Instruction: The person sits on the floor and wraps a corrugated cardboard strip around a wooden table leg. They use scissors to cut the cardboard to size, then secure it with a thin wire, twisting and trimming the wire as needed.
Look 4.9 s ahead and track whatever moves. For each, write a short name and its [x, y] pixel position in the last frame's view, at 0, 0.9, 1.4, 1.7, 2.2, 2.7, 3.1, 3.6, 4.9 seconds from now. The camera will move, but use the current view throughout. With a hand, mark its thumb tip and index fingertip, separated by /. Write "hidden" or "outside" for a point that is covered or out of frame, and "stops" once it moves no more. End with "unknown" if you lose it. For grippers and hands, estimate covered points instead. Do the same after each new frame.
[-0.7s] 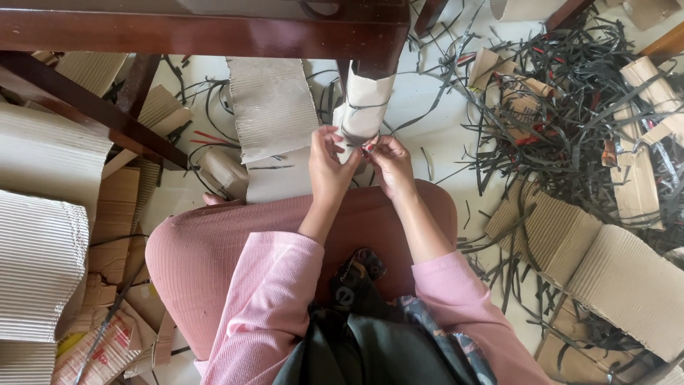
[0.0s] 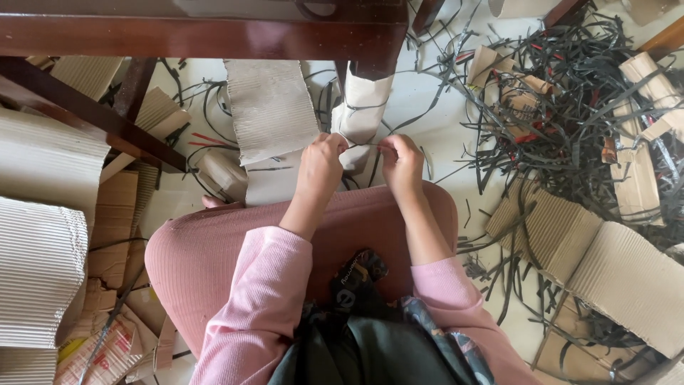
left hand: [339, 147]/[342, 151] [345, 157]/[349, 151] [366, 150]/[377, 150] [368, 151]/[372, 137] [360, 151]/[355, 122] [356, 156]/[346, 124] [359, 153]/[353, 126] [363, 152]/[363, 150] [365, 153]/[370, 152]
right hand: [382, 146]/[381, 145] [388, 131]/[384, 132] [382, 157]/[385, 156] [376, 156]/[377, 158] [367, 143]/[370, 140] [371, 145]/[366, 146] [373, 151]/[368, 151] [365, 159]/[363, 153] [358, 168]/[351, 158]

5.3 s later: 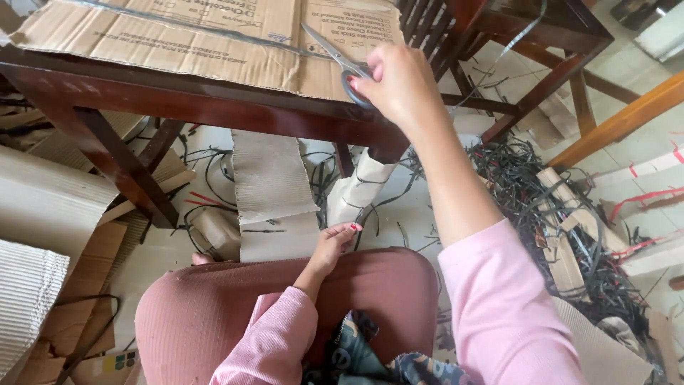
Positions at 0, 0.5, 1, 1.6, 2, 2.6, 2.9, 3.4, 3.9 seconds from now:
scissors with black and red handles: [345, 63] [404, 184] [404, 284] [406, 250] [387, 230] [411, 250] [370, 269] [367, 174] [351, 93]
left hand: [354, 228]/[360, 230] [355, 226]/[362, 236] [351, 229]/[357, 239] [353, 228]/[359, 241] [357, 228]/[360, 243] [355, 251]/[361, 253] [308, 234]/[313, 231] [294, 251]/[302, 239] [307, 254]/[309, 244]
right hand: [352, 83]/[366, 68] [410, 237]/[395, 215] [409, 312]/[413, 311] [429, 270]/[428, 271] [419, 218]/[404, 250] [434, 268]/[412, 275] [383, 296]/[376, 295] [372, 184]/[370, 188] [330, 79]/[340, 81]

